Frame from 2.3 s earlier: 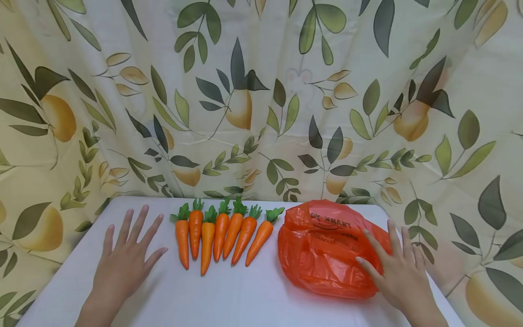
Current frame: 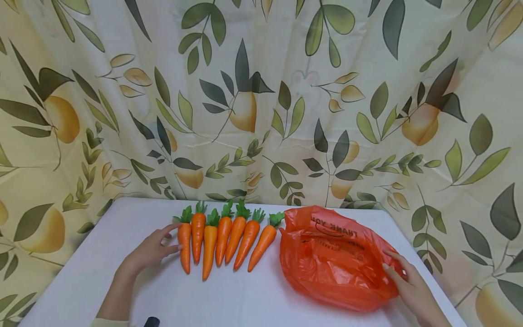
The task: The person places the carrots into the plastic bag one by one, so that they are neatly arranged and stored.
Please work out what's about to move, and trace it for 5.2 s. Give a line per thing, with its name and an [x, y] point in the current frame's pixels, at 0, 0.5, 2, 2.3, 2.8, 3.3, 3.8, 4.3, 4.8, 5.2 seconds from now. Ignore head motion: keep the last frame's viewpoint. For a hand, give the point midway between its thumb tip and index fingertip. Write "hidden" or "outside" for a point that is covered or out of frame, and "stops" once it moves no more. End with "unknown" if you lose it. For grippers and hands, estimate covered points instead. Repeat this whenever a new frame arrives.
orange toy carrot: [185, 242] [184, 241] [182, 235] [189, 229] [212, 221] [233, 217] [266, 216] [306, 230] [334, 249] [341, 255]
left hand: [192, 237] [198, 235] [197, 229] [205, 222] [228, 215] [249, 211] [282, 210] [323, 224] [354, 243] [359, 249]

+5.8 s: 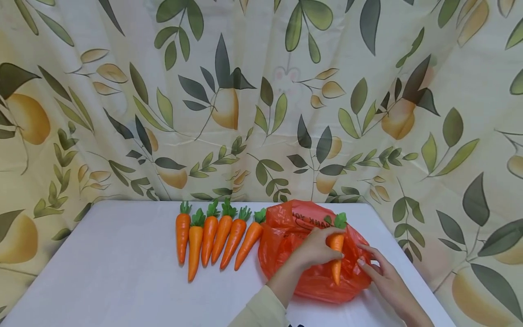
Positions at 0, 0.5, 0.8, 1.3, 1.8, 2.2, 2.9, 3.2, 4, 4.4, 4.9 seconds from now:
orange toy carrot: [337, 250] [335, 248] [333, 249] [335, 255] [336, 261] stops
left hand: [353, 243] [351, 237] [349, 240] [350, 248] [351, 258] [348, 257] [345, 249] [342, 240] [303, 227] [264, 224] [227, 222]

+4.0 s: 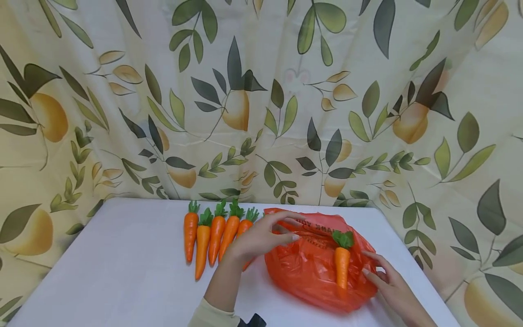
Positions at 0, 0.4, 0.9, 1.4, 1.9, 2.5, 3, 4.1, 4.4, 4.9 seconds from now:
orange toy carrot: [190, 232] [190, 232] [190, 232] [190, 232] [190, 232] [190, 233] [185, 233] [193, 218] [204, 215] [214, 214]
left hand: [311, 228] [272, 223] [234, 221] [200, 220] [192, 223] [207, 225] [201, 226] [209, 212] [220, 211] [230, 210]

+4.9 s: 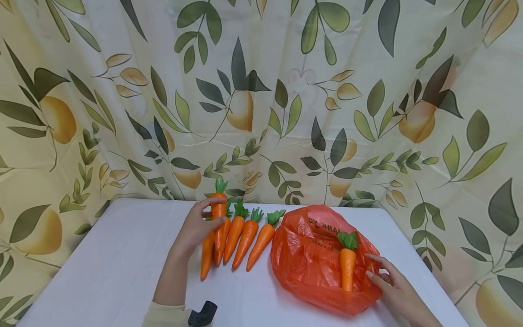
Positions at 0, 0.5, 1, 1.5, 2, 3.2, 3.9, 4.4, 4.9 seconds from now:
orange toy carrot: [219, 213] [232, 214] [246, 214] [268, 213] [293, 221] [339, 247] [336, 246] [334, 259] [332, 262]
left hand: [234, 210] [248, 211] [262, 211] [285, 209] [312, 218] [359, 243] [354, 243] [352, 257] [350, 262]

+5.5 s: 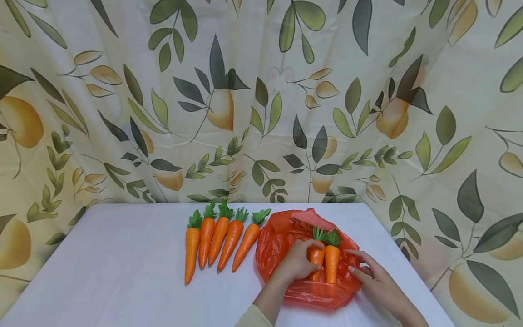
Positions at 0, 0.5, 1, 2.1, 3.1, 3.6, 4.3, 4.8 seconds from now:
left hand: [331, 258] [329, 257] [325, 247] [294, 227] [256, 218] [230, 219] [206, 220] [197, 222]

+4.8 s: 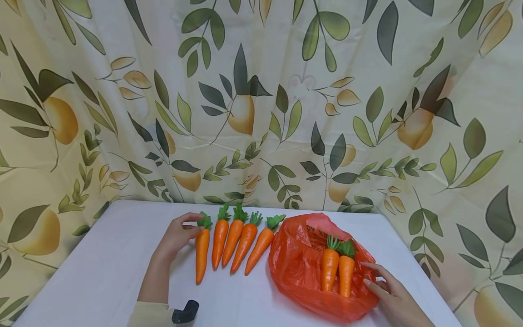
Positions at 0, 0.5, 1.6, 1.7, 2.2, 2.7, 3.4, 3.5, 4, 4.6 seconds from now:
light orange toy carrot: [202, 249] [198, 250] [198, 250] [198, 250] [199, 251] [200, 251] [201, 246] [200, 246] [200, 245] [203, 237]
left hand: [213, 223] [208, 225] [213, 235] [214, 236] [216, 238] [217, 240] [218, 236] [218, 236] [218, 234] [221, 224]

